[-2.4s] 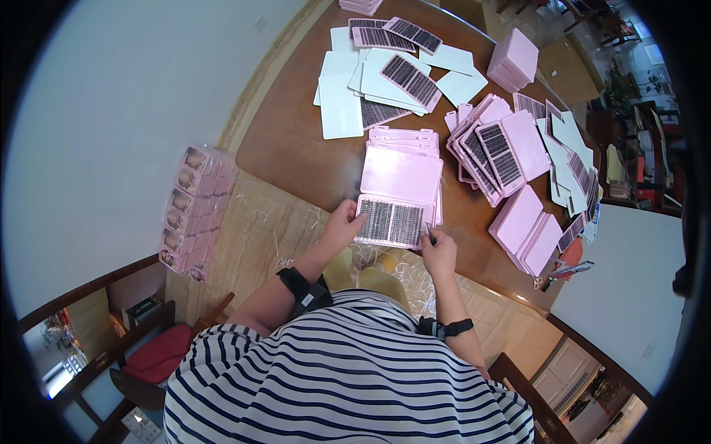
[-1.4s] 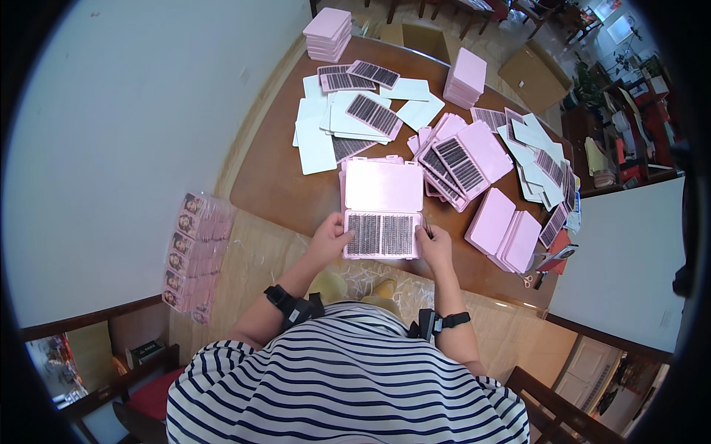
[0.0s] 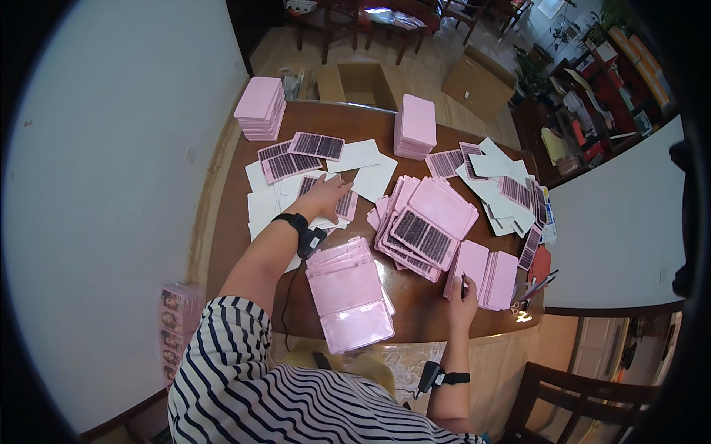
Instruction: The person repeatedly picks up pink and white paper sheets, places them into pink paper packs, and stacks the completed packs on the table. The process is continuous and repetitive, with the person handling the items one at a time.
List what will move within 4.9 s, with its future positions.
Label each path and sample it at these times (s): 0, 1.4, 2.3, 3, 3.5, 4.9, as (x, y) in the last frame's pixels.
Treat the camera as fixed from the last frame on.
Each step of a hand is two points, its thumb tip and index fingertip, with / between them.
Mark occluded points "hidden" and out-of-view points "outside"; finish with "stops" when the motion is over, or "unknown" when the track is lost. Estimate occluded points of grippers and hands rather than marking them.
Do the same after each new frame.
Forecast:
black tweezers: (463, 285) (459, 319) (476, 319) (451, 322) (432, 324) (401, 312)
eyelash card with white back: (332, 199) (447, 347) (457, 362) (423, 325) (397, 328) (360, 321)
left hand: (333, 224)/(352, 184) (458, 337)/(459, 301) (456, 351)/(465, 305) (418, 343)/(426, 294) (386, 350)/(374, 309) (335, 328)/(329, 326)
right hand: (458, 281)/(461, 279) (460, 321)/(455, 320) (475, 321)/(471, 317) (447, 369)/(452, 361) (426, 327)/(425, 316) (393, 314)/(396, 312)

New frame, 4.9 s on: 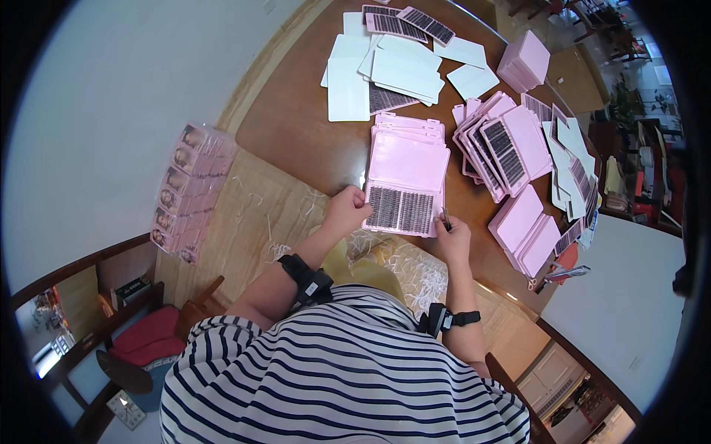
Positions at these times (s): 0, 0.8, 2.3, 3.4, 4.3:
black tweezers: (446, 221) (457, 223) (483, 166) (523, 267) (512, 267)
pink hinged case: (404, 184) (403, 174) (518, 148) stops
eyelash card with white back: (400, 211) (398, 203) (507, 153) stops
eyelash card with white back: (405, 73) (405, 73) (457, 133) (452, 249) (451, 243)
left hand: (369, 208)/(363, 203) (363, 200)/(359, 194) (451, 176)/(448, 96) (522, 245)/(535, 244) (512, 242)/(519, 237)
right hand: (437, 219)/(439, 219) (451, 218)/(452, 216) (472, 154)/(469, 155) (525, 275)/(523, 273) (511, 271)/(504, 267)

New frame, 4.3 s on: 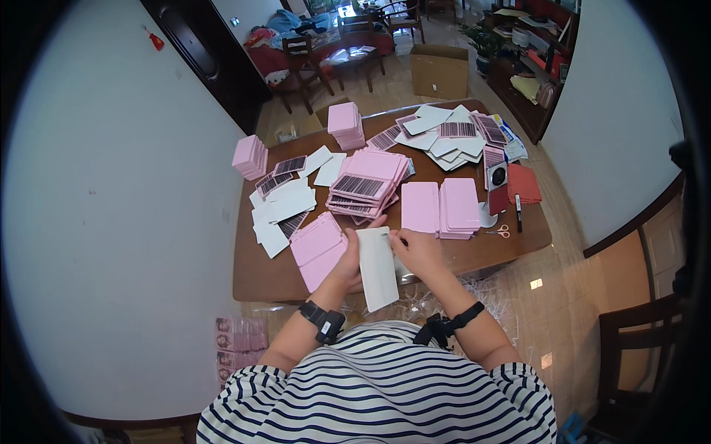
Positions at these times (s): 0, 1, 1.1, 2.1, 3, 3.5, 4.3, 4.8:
black tweezers: (396, 238) (369, 249) (372, 259) (379, 239) (373, 253) (368, 255) (362, 246) (403, 196)
pink hinged case: (320, 253) (320, 253) (320, 253) (320, 253) (320, 253) (319, 254) (309, 245) (361, 176)
eyelash card with white back: (378, 268) (372, 277) (366, 272) (346, 254) (337, 272) (338, 273) (323, 262) (364, 190)
left hand: (346, 225)/(382, 218) (337, 235)/(377, 227) (324, 233)/(363, 221) (308, 269)/(298, 266) (320, 283)/(322, 285) (326, 288)/(324, 288) (305, 275)/(307, 272) (295, 224)/(285, 203)
right hand: (390, 239)/(396, 244) (363, 248)/(369, 256) (368, 264)/(376, 267) (370, 243)/(374, 243) (365, 258)/(372, 260) (362, 259)/(367, 259) (355, 251)/(363, 252) (393, 195)/(394, 199)

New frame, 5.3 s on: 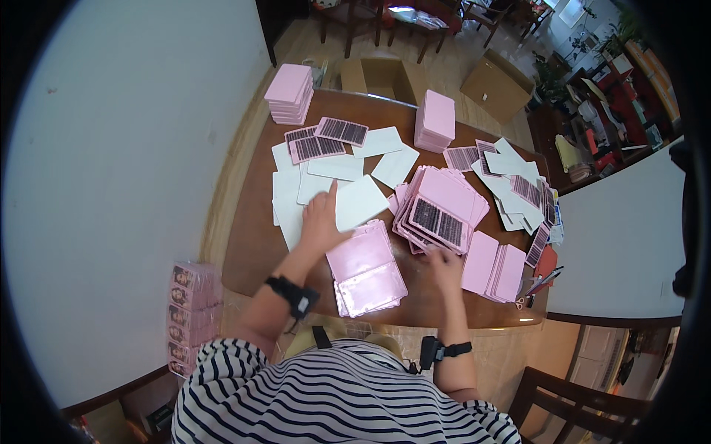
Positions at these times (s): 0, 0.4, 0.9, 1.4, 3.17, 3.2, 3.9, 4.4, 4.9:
black tweezers: (448, 255) (423, 258) (447, 314) (463, 318) (469, 310) (468, 310) (461, 304) (458, 304) (445, 294)
eyelash card with white back: (358, 203) (389, 252) (424, 329) (445, 339) (433, 336) (432, 337) (423, 330) (419, 328) (346, 287)
left hand: (349, 232)/(332, 181) (371, 260)/(349, 221) (420, 294)/(451, 281) (453, 311)/(470, 302) (424, 301)/(455, 288) (423, 301)/(455, 288) (409, 291)/(445, 280) (403, 289)/(441, 278) (347, 260)/(339, 232)
right hand: (430, 249)/(430, 252) (410, 258)/(410, 263) (439, 314)/(437, 315) (466, 322)/(460, 321) (467, 313)/(466, 313) (467, 312)/(466, 312) (461, 305)/(462, 306) (458, 303)/(459, 305) (433, 355)/(439, 352)

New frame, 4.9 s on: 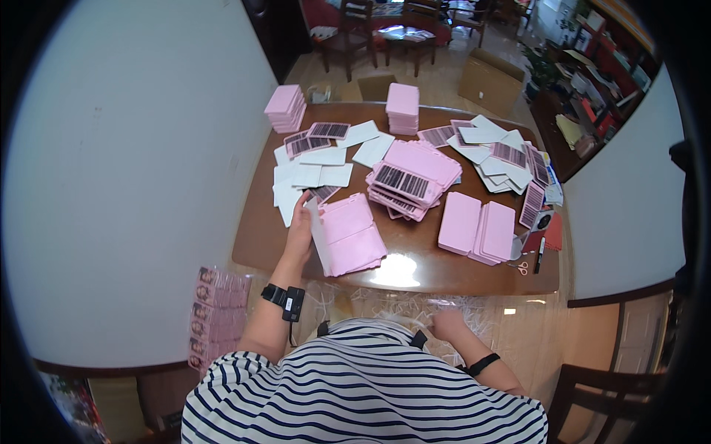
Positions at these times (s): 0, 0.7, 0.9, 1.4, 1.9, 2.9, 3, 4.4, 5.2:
black tweezers: (412, 239) (401, 235) (414, 231) (403, 239) (402, 242) (392, 241) (392, 238) (426, 209) (395, 214)
pink hinged case: (351, 235) (351, 235) (351, 235) (351, 235) (348, 236) (342, 232) (338, 230) (408, 169) (411, 171)
eyelash card with white back: (319, 235) (355, 242) (376, 243) (362, 253) (362, 255) (355, 250) (349, 250) (401, 182) (400, 180)
eyelash card with white back: (322, 157) (322, 157) (322, 157) (322, 157) (322, 157) (322, 157) (322, 157) (331, 150) (371, 225)
left hand: (312, 204)/(311, 190) (336, 258)/(316, 238) (321, 262)/(322, 263) (333, 261)/(333, 264) (338, 263)/(333, 265) (334, 261)/(333, 256) (329, 261)/(327, 257) (319, 154)/(324, 152) (371, 194)/(366, 175)
right hand: (427, 323)/(434, 321) (390, 237)/(389, 233) (403, 234)/(404, 234) (394, 245)/(395, 247) (393, 247)/(396, 247) (386, 239)/(396, 241) (386, 241)/(399, 241) (417, 204)/(420, 206) (388, 222)/(394, 220)

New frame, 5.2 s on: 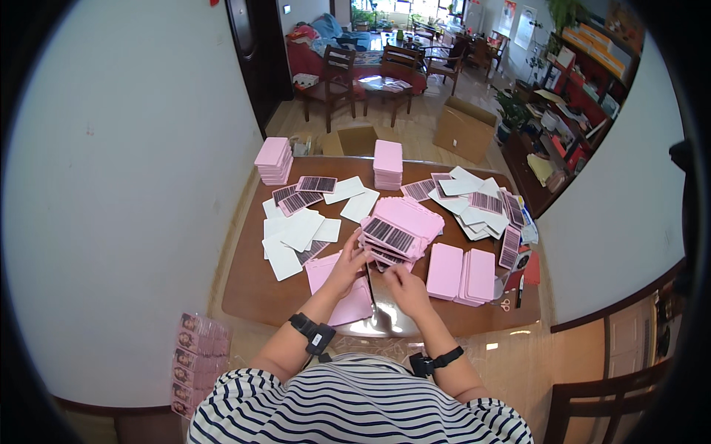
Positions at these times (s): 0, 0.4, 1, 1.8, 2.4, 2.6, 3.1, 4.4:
black tweezers: (390, 269) (418, 288) (453, 304) (454, 291) (449, 324) (436, 299) (436, 320) (402, 304)
eyelash card with white back: (368, 280) (406, 308) (422, 318) (426, 318) (412, 316) (423, 325) (417, 325) (361, 310)
left hand: (368, 251)/(360, 233) (398, 280)/(404, 263) (408, 288)/(426, 271) (412, 289)/(429, 269) (402, 288)/(414, 271) (417, 301)/(424, 282) (411, 301)/(418, 279) (350, 311)/(330, 278)
right hand: (384, 276)/(388, 274) (415, 291)/(412, 291) (450, 304)/(449, 305) (453, 291)/(453, 292) (445, 327)/(444, 324) (432, 299)/(430, 299) (430, 321)/(427, 323) (390, 305)/(391, 301)

